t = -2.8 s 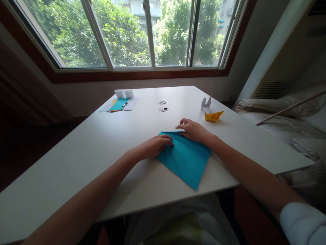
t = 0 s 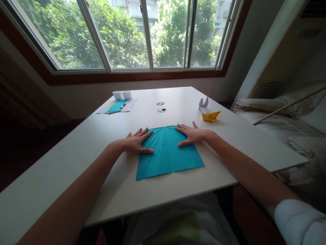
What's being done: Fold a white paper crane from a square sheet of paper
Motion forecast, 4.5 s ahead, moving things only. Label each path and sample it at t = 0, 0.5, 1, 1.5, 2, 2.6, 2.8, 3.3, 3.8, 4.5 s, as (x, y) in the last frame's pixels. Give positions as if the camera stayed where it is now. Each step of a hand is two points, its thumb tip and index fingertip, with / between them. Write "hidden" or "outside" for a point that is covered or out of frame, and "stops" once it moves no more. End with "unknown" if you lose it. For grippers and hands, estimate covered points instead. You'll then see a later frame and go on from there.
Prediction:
creased turquoise paper sheet: (167, 150) (160, 139) (156, 144) stops
yellow origami paper: (210, 117) (210, 117) (206, 118) (169, 124) (162, 128) (164, 127) (164, 126) (160, 131) (165, 133) (160, 132)
left hand: (152, 152)/(152, 130) (149, 139)/(148, 124) (154, 135)/(156, 133) (168, 136)/(164, 118) (166, 136)/(166, 124) (159, 132)/(162, 120) (156, 128)/(155, 116) (160, 125)/(157, 120) (166, 132)/(165, 121) (156, 131)/(159, 116)
right hand: (179, 146)/(174, 127) (214, 111)/(210, 109) (212, 118)/(209, 116) (175, 125)/(174, 125) (170, 131)/(168, 132) (180, 119)/(175, 120) (183, 119)/(178, 120) (167, 131)/(169, 129) (170, 132)/(171, 133) (168, 134)/(170, 138)

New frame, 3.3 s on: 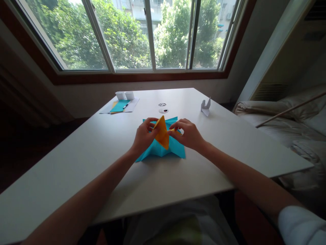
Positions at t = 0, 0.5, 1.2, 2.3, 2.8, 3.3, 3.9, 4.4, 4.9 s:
yellow origami paper: (162, 133) (167, 136) (162, 134) (156, 127) (154, 125) (158, 127) (159, 127) (161, 125) (160, 122)
left hand: (162, 127)/(159, 121) (168, 134)/(167, 123) (158, 133)/(161, 117) (157, 123)/(158, 126) (151, 118)/(153, 121) (157, 122)/(159, 124) (157, 122)/(159, 124) (163, 124)/(163, 125) (160, 123)/(161, 126)
right hand: (169, 132)/(171, 131) (172, 134)/(173, 134) (170, 136)/(172, 139) (168, 137)/(164, 140) (171, 140)/(166, 140) (161, 144)/(166, 137) (170, 130)/(171, 134) (167, 130)/(171, 132) (172, 124)/(170, 124)

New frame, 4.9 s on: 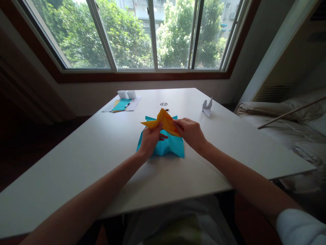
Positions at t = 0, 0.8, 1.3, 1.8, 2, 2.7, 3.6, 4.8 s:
yellow origami paper: (164, 121) (164, 122) (163, 119) (165, 126) (166, 127) (166, 127) (172, 121) (181, 143)
left hand: (164, 123)/(164, 125) (163, 121)/(165, 121) (160, 123)/(168, 121) (169, 127)/(172, 125) (171, 132)/(171, 126) (165, 127)/(158, 120) (162, 128)/(152, 119) (165, 135)/(167, 137)
right hand: (175, 124)/(172, 124) (177, 122)/(176, 123) (174, 127)/(170, 126) (171, 133)/(171, 127) (175, 128)/(176, 124) (172, 130)/(176, 130) (189, 111)/(191, 113) (191, 120)/(192, 112)

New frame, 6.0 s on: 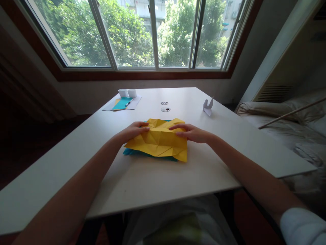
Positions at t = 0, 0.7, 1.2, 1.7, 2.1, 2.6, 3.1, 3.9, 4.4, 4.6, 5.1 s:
yellow origami paper: (160, 139) (157, 140) (155, 138) (155, 141) (160, 140) (161, 142) (164, 141) (165, 145) (164, 146) (164, 140) (165, 138)
left hand: (153, 129)/(150, 126) (149, 137)/(148, 127) (147, 134)/(146, 128) (144, 135)/(145, 129) (148, 137)/(148, 131) (147, 140)/(162, 136) (168, 147)/(168, 133) (171, 150)/(168, 134) (171, 149)/(166, 134) (171, 147)/(166, 133) unknown
right hand: (176, 133)/(169, 131) (171, 139)/(165, 137) (169, 143)/(164, 135) (176, 133)/(170, 124) (178, 132)/(174, 127) (178, 132)/(175, 129) (168, 124)/(168, 120) (167, 125)/(167, 125) (167, 125)/(166, 125) (167, 123)/(167, 123) (167, 121)/(162, 121)

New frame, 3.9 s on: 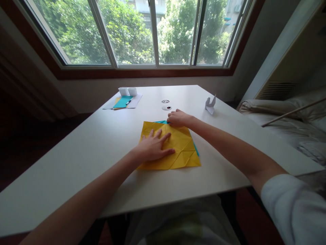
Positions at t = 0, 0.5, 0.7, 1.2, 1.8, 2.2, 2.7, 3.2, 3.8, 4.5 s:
creased turquoise paper sheet: (196, 149) (196, 149) (196, 149) (196, 149) (196, 149) (196, 149) (169, 119) (162, 117) (114, 152) (114, 152)
yellow origami paper: (169, 145) (167, 146) (168, 140) (168, 138) (169, 137) (161, 135) (149, 133) (140, 132) (135, 131) (135, 131)
white paper crane: (210, 105) (210, 105) (210, 105) (210, 105) (210, 105) (210, 105) (210, 104) (199, 104) (171, 122) (176, 123)
right hand: (170, 124)/(170, 124) (170, 124)/(169, 125) (170, 122)/(169, 122) (169, 120)/(165, 120) (165, 127)/(163, 119) (173, 116)/(175, 108) (209, 99)/(218, 92) (200, 103)/(200, 104) (175, 126)/(174, 125) (176, 123)/(175, 123)

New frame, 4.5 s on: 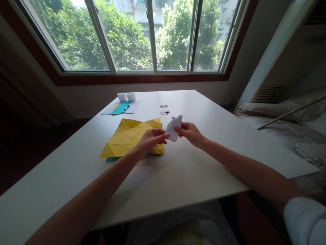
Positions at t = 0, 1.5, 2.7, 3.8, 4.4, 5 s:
white paper crane: (174, 129) (171, 127) (171, 127) (168, 131) (170, 133) (180, 126)
left hand: (171, 135)/(171, 136) (163, 129)/(158, 131) (161, 132)/(160, 133) (166, 129)/(164, 124) (168, 129)/(160, 133) (161, 123)/(158, 128)
right hand: (174, 128)/(173, 129) (177, 126)/(177, 126) (181, 121)/(183, 118) (177, 128)/(178, 124) (177, 129)/(173, 129) (183, 119)/(184, 119)

